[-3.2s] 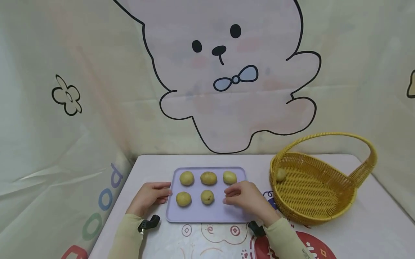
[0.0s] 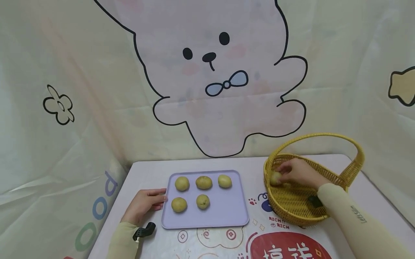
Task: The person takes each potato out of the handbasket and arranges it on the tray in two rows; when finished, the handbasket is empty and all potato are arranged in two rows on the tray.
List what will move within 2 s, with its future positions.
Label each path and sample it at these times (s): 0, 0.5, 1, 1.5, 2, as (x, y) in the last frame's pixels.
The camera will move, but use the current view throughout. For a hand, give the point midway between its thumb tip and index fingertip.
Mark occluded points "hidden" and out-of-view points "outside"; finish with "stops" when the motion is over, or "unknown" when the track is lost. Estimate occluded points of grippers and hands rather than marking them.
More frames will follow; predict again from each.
small yellow potato: (276, 178) (287, 179) (277, 189) (236, 198) (227, 199)
right hand: (280, 178) (292, 179) (282, 189) (242, 198) (231, 199)

